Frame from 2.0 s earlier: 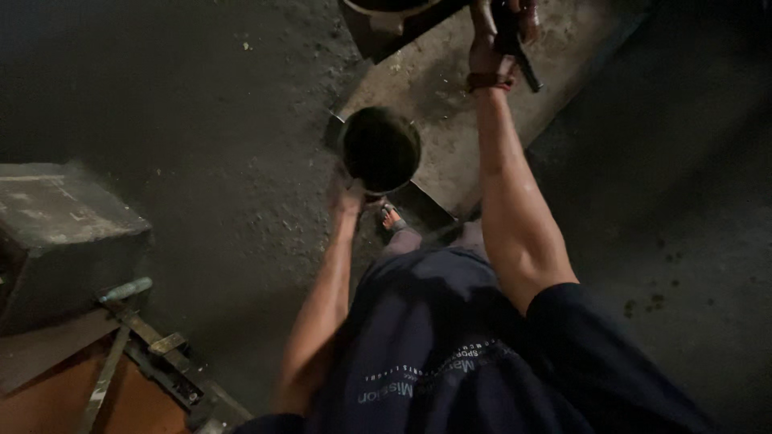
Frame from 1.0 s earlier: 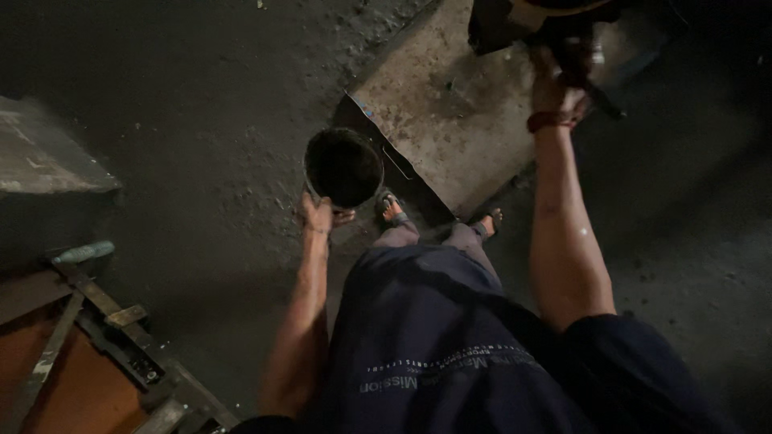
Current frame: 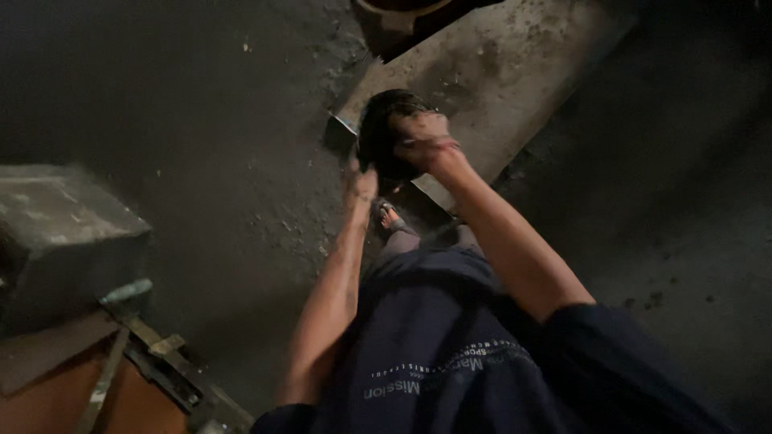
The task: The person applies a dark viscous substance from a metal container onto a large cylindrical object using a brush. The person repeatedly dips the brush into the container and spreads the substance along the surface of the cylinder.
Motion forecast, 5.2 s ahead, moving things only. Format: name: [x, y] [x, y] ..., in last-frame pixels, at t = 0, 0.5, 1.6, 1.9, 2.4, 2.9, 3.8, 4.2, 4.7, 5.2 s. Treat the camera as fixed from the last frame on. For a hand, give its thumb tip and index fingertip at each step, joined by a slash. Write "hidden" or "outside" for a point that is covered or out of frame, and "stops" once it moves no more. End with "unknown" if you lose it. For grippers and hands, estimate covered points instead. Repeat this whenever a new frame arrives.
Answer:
round metal paint can: [388, 135] [360, 172] [331, 189] [324, 187] [355, 165] [386, 148] [334, 200] [336, 197] [333, 194] [337, 190]
dark-handled paint brush: [396, 127] [469, 49] [484, 37] [481, 50] [360, 155] [493, 105] [440, 63] [420, 66] [439, 93] [454, 115]
left hand: [374, 156]/[359, 137] [343, 188]/[341, 178] [320, 212]/[317, 207] [312, 216]/[301, 204] [339, 189]/[322, 172] [362, 169]/[349, 151] [311, 217]/[327, 225] [320, 218]/[305, 209] [313, 222]/[300, 216] [322, 217]/[310, 210]
right hand: [395, 150]/[400, 117] outside [451, 8]/[450, 6] [443, 22]/[445, 19] [354, 172]/[355, 141] [449, 85]/[456, 62] [419, 39]/[414, 27] [412, 27]/[408, 21] unknown

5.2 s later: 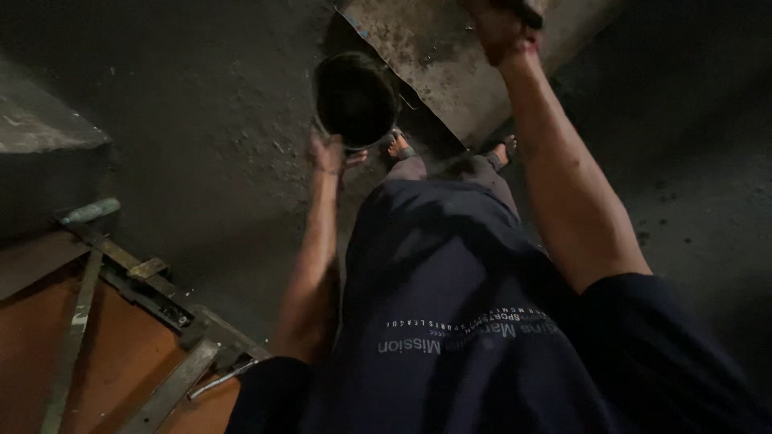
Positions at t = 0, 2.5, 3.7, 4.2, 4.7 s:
round metal paint can: [356, 100] [422, 98] [455, 84] [521, 52] [488, 50]
dark-handled paint brush: [523, 11] outside outside [522, 57] outside
left hand: [338, 133]/[321, 123] [409, 118]/[386, 114] [432, 112]/[404, 105] [489, 77]/[463, 47] [469, 73]/[453, 54]
right hand: [467, 6]/outside outside outside [497, 73]/[524, 34] outside

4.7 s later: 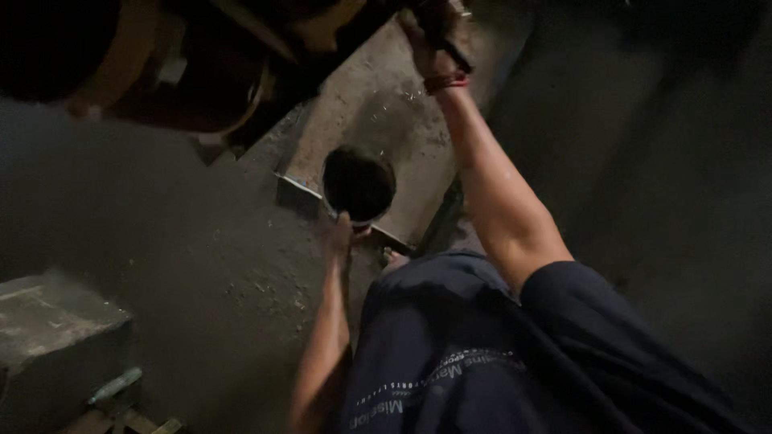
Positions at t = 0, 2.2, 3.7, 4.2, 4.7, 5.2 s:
round metal paint can: [358, 186] [372, 155] [358, 181] [351, 194] [355, 187] [349, 197]
dark-handled paint brush: [440, 36] [393, 120] outside outside outside outside
left hand: [345, 207]/[336, 195] [362, 181]/[343, 171] [353, 203]/[345, 200] [342, 223]/[330, 214] [338, 203]/[339, 206] [340, 220]/[326, 216]
right hand: [396, 12]/outside [392, 128]/[385, 96] outside unknown

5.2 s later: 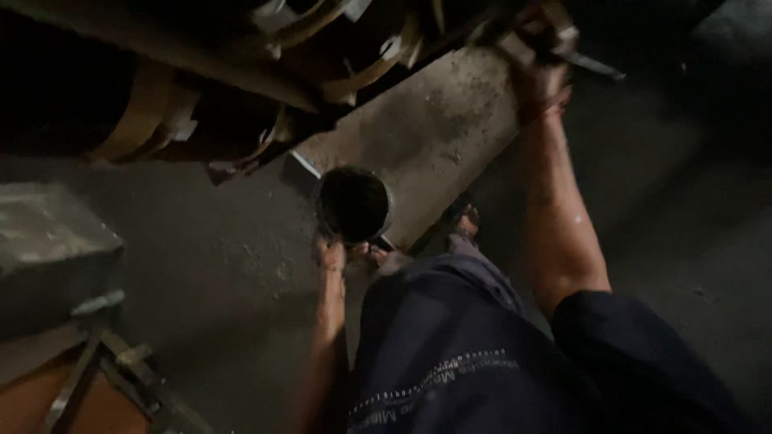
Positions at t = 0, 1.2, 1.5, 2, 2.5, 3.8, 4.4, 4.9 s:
round metal paint can: [353, 205] [387, 187] [411, 161] [400, 171] [371, 201] [346, 211] [323, 231] [323, 230]
dark-handled paint brush: [564, 52] [495, 127] [415, 161] [542, 55] [561, 56] [472, 104] [460, 97] [464, 67]
left hand: [338, 226]/[326, 217] [370, 210]/[356, 193] [388, 186]/[366, 168] [380, 196]/[358, 174] [362, 220]/[362, 209] [327, 225]/[344, 225] [293, 250]/[320, 243] [313, 247]/[314, 246]
right hand: [516, 33]/[528, 13] [451, 117]/[464, 103] [393, 177]/[413, 147] [535, 26]/[515, 4] [543, 5]/outside [434, 77]/[445, 58] [452, 70]/[463, 48] [436, 57]/[447, 31]

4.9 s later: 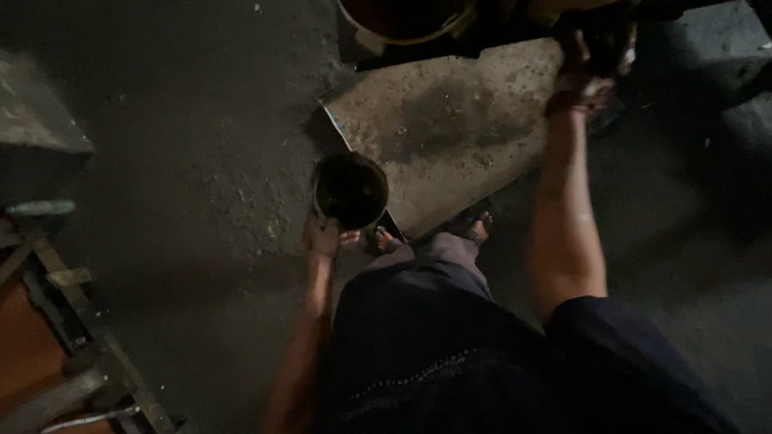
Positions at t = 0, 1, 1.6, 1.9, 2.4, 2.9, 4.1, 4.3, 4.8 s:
round metal paint can: [350, 192] [444, 140] [383, 170] [381, 173] [372, 186] [344, 219] [377, 204] [381, 197] [404, 176]
dark-handled paint brush: [603, 54] [585, 81] [685, 73] [708, 73] [740, 73] outside [578, 99] [588, 92] [444, 172]
left hand: [337, 206]/[333, 207] [414, 149]/[399, 137] [363, 192]/[349, 178] [355, 199]/[329, 190] [350, 212]/[330, 201] [327, 245]/[304, 237] [361, 220]/[368, 218] [363, 209]/[362, 208] [374, 195]/[356, 164]
right hand: [583, 32]/[598, 9] [558, 57]/[574, 47] [664, 24]/[668, 24] [723, 25]/[716, 29] outside outside [574, 27]/[554, 15] [591, 31]/[572, 23] [433, 159]/[443, 137]

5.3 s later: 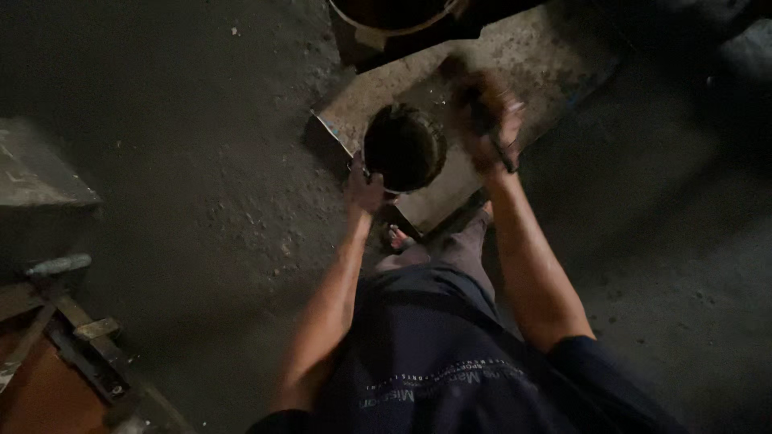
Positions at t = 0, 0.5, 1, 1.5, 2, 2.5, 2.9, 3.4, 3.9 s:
round metal paint can: [403, 148] [355, 185] [338, 203] [326, 216] [331, 215] [327, 211] [338, 188] [379, 150] [367, 180]
dark-handled paint brush: [480, 115] [527, 63] [513, 77] [463, 73] [393, 97] [429, 83] [378, 101] [405, 135] [541, 42]
left hand: [378, 171]/[362, 143] [339, 199]/[337, 198] [327, 220]/[322, 213] [296, 226]/[326, 227] [300, 224]/[337, 229] [304, 219]/[319, 233] [322, 204]/[323, 209] [360, 167]/[341, 148] [352, 202]/[343, 188]
right hand: [452, 90]/[466, 65] outside [476, 15]/[466, 12] [427, 18]/[423, 15] [379, 65]/[386, 40] [428, 50]/[427, 53] [347, 84]/[373, 59] [387, 142]/[398, 119] [519, 8]/[515, 7]

